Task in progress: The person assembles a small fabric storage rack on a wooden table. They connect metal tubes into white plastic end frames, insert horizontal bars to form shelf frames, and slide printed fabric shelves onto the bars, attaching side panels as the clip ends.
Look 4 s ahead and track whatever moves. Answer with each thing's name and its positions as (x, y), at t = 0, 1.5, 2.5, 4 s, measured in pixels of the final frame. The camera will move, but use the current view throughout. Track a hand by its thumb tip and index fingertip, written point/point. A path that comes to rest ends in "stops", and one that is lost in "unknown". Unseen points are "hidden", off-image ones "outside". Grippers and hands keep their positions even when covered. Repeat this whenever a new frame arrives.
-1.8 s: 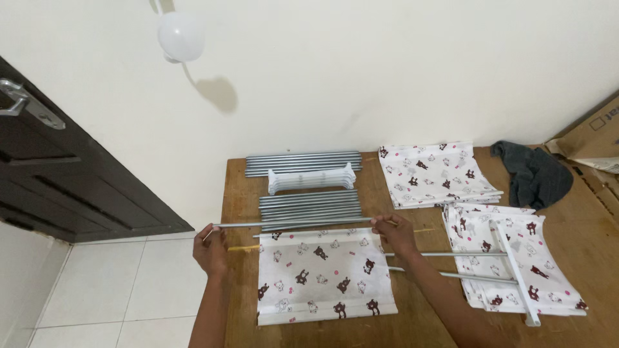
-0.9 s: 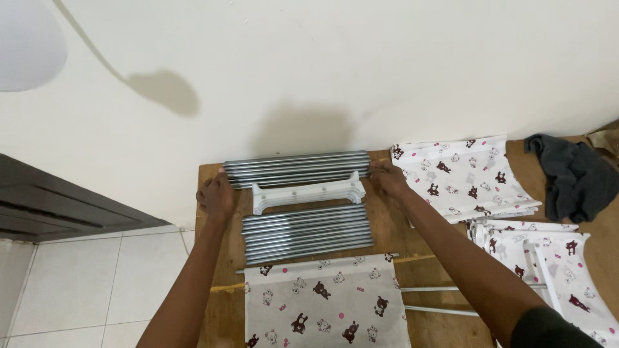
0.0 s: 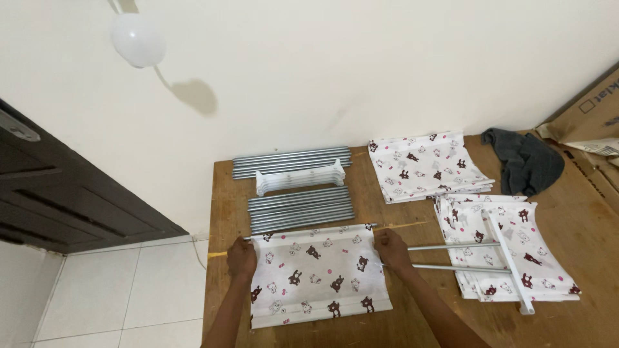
silver metal rod: (310, 231) (295, 240) (220, 255) (292, 161)
bear-print fabric shelf: (318, 275) (317, 277) (336, 273) (338, 266)
left hand: (249, 243)/(245, 239) (221, 255)/(225, 256) (133, 301)/(134, 293) (227, 161)/(230, 168)
right hand: (375, 243)/(378, 237) (373, 235)/(375, 242) (382, 223)/(393, 216) (355, 158)/(352, 157)

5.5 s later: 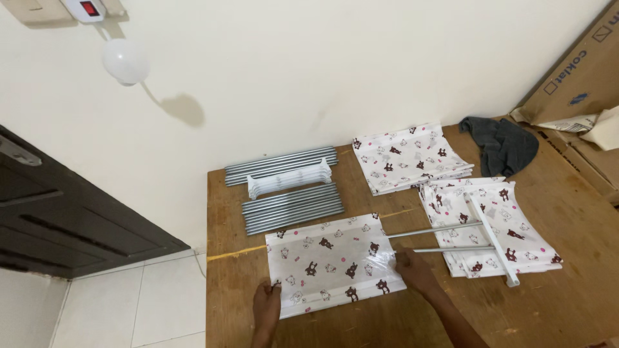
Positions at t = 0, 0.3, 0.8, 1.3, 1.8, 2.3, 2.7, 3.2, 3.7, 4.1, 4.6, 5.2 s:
bear-print fabric shelf: (332, 264) (330, 265) (337, 265) (400, 210) (424, 166) (408, 157) stops
silver metal rod: (418, 232) (418, 232) (418, 232) (418, 232) (418, 232) (418, 232) (418, 232) (418, 232) (411, 234) (395, 230) (341, 253) (294, 278)
silver metal rod: (427, 250) (427, 250) (427, 250) (427, 250) (427, 250) (427, 250) (427, 250) (427, 250) (423, 252) (412, 254) (360, 281) (324, 295)
white plastic end frame: (491, 237) (491, 237) (491, 237) (491, 237) (491, 237) (491, 237) (491, 237) (491, 237) (484, 242) (469, 233) (416, 247) (390, 258)
left hand: (277, 285)/(274, 285) (278, 290)/(275, 287) (279, 286)/(274, 273) (336, 231)/(318, 211) (375, 184)/(357, 167) (377, 189)/(372, 180) (384, 192)/(375, 184) (402, 193)/(398, 179) (426, 233)/(428, 227) (421, 229)/(417, 225) (366, 248)/(368, 243) (322, 264)/(318, 266)
right hand: (396, 266)/(399, 256) (391, 269)/(396, 257) (401, 259)/(403, 251) (475, 206)/(473, 196) (491, 161)/(489, 155) (461, 157)/(467, 151) (461, 167)/(460, 159) (476, 177)/(476, 165) (480, 222)/(479, 216) (469, 214)/(465, 208) (417, 231)/(412, 225) (386, 244)/(382, 236)

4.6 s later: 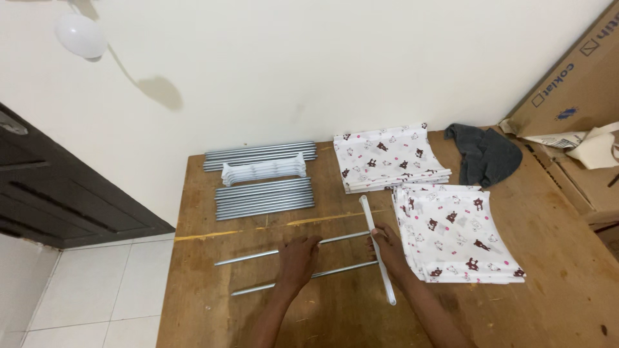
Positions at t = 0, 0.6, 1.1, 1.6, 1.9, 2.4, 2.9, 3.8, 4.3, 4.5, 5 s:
silver metal rod: (295, 247) (244, 268) (249, 250) (246, 200) (255, 165) (254, 149) (256, 151) hidden hidden hidden hidden
silver metal rod: (308, 277) (271, 288) (270, 290) (260, 285) (260, 285) hidden hidden (264, 287) (261, 266) (252, 255) (241, 250)
white plastic end frame: (377, 248) (352, 258) (353, 265) (354, 261) (354, 261) (354, 261) (354, 261) (351, 264) (353, 239) (351, 224) (355, 216)
left hand: (317, 245)/(320, 239) (270, 256)/(268, 258) (256, 254)/(270, 243) (244, 201)/(245, 192) (200, 169)/(193, 167) (186, 147)/(186, 150) (191, 147)/(186, 152) (284, 288)/(283, 273) (278, 264)/(281, 258) (275, 253)/(278, 246) (256, 247)/(260, 239)
right hand: (374, 232)/(371, 226) (344, 242)/(342, 235) (340, 242)/(343, 237) (321, 190)/(321, 188) (320, 156)/(326, 156) (311, 143)/(313, 141) (317, 153)/(318, 145) (347, 266)/(349, 252) (350, 244)/(351, 239) (346, 240)/(349, 228) (348, 235)/(356, 218)

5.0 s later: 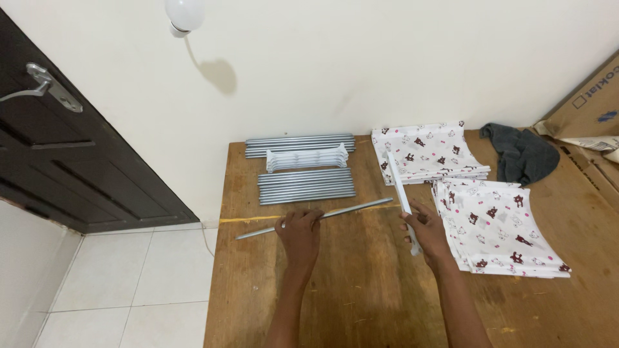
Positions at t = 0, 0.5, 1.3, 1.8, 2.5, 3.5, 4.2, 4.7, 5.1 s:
silver metal rod: (315, 217) (311, 223) (279, 199) (270, 186) (273, 115) (295, 121) hidden hidden hidden
white plastic end frame: (403, 202) (381, 234) (324, 166) (299, 149) (305, 147) stops
left hand: (317, 221)/(321, 214) (320, 226)/(325, 221) (290, 205)/(292, 197) (281, 197)/(283, 189) (291, 128)/(295, 125) (239, 128)/(243, 132) (252, 176)/(249, 175) (353, 179)/(351, 171) (462, 181)/(441, 164)
right hand: (403, 217)/(408, 203) (382, 244)/(385, 237) (343, 170)/(338, 162) (321, 144)/(314, 138) (333, 129)/(329, 128) (355, 133)/(351, 124) (399, 173)/(400, 161) (464, 187)/(473, 169) (555, 183)/(555, 163)

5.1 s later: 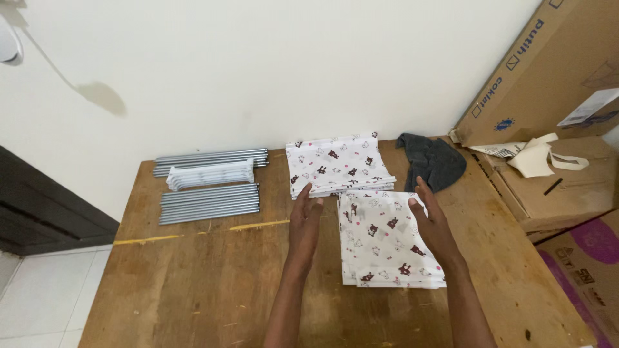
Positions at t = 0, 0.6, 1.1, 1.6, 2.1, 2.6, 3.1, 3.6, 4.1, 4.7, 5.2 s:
left hand: (320, 202)/(310, 185) (340, 221)/(327, 210) (325, 230)/(312, 223) (313, 233)/(297, 221) (310, 229)/(296, 218) (274, 228)/(266, 215) (272, 228)/(266, 216) (282, 216)/(278, 208) (284, 208)/(278, 197) (262, 214)/(257, 202) (260, 206)/(257, 193)
right hand: (411, 200)/(419, 179) (447, 218)/(443, 203) (419, 219)/(415, 205) (394, 229)/(390, 213) (376, 236)/(373, 218) (338, 231)/(342, 213) (326, 234)/(329, 218) (314, 223)/(315, 209) (305, 222)/(306, 208) (312, 214)/(315, 195) (320, 209)/(321, 191)

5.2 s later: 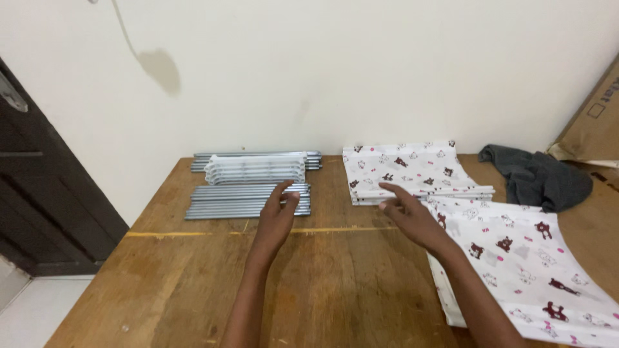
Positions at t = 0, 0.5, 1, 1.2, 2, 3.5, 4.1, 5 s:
white plastic end frame: (257, 159) (257, 159) (257, 159) (257, 159) (255, 161) (352, 238) (356, 233) (345, 231)
left hand: (296, 193)/(291, 181) (305, 188)/(293, 169) (294, 180)/(280, 163) (286, 177)/(274, 159) (249, 182)/(238, 166) (312, 238)/(306, 230) (323, 240)/(318, 232) (300, 178)/(290, 167)
right hand: (380, 204)/(379, 183) (389, 191)/(389, 167) (389, 186)/(390, 164) (374, 191)/(376, 167) (292, 162)/(294, 155) (396, 233)/(394, 233) (387, 234)/(385, 226) (319, 157)/(314, 155)

